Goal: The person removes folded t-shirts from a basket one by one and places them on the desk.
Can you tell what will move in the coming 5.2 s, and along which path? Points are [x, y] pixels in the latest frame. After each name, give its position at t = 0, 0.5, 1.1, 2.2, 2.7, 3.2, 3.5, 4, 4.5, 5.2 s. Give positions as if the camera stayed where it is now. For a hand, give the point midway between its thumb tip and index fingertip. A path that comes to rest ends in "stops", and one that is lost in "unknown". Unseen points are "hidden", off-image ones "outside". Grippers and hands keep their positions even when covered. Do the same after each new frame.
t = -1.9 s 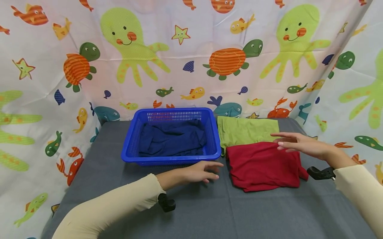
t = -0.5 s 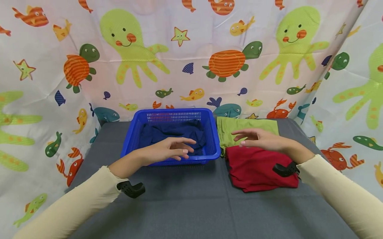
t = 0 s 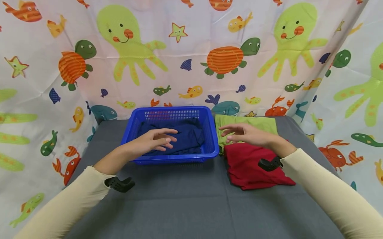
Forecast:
navy blue folded t-shirt: [178, 137] [178, 137] [178, 137] [178, 137] [178, 137] [166, 141] [165, 140] [164, 135] [158, 132] [158, 135]
left hand: [176, 135] [156, 129] [151, 128] [152, 133] [160, 133] [159, 138] [159, 136] [158, 138] [155, 124] [157, 129]
right hand: [224, 133] [211, 128] [193, 124] [187, 130] [186, 133] [187, 134] [186, 132] [184, 131] [187, 125] [187, 132]

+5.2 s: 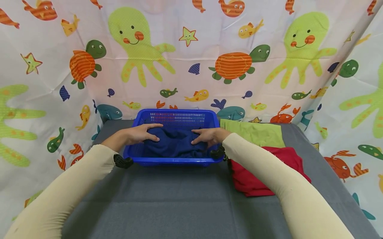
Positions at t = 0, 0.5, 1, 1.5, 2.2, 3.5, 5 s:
navy blue folded t-shirt: [175, 141] [175, 139] [176, 132] [178, 129] [188, 130] [220, 131] [281, 160]
left hand: [163, 132] [162, 126] [158, 120] [158, 117] [166, 118] [192, 124] [248, 153]
right hand: [193, 136] [192, 130] [198, 120] [202, 116] [213, 118] [247, 118] [309, 142]

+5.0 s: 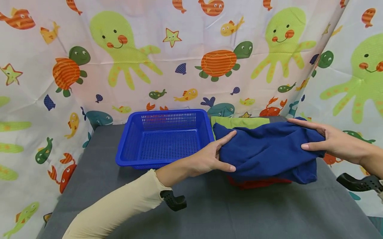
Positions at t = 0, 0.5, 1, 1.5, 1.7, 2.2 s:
navy blue folded t-shirt: [269, 152] [293, 175] [292, 195] [288, 198] [287, 198] hidden
left hand: [237, 148] [255, 171] [259, 191] [254, 198] [252, 197] unknown
right hand: [295, 132] [312, 151] [310, 170] [306, 178] [305, 178] unknown

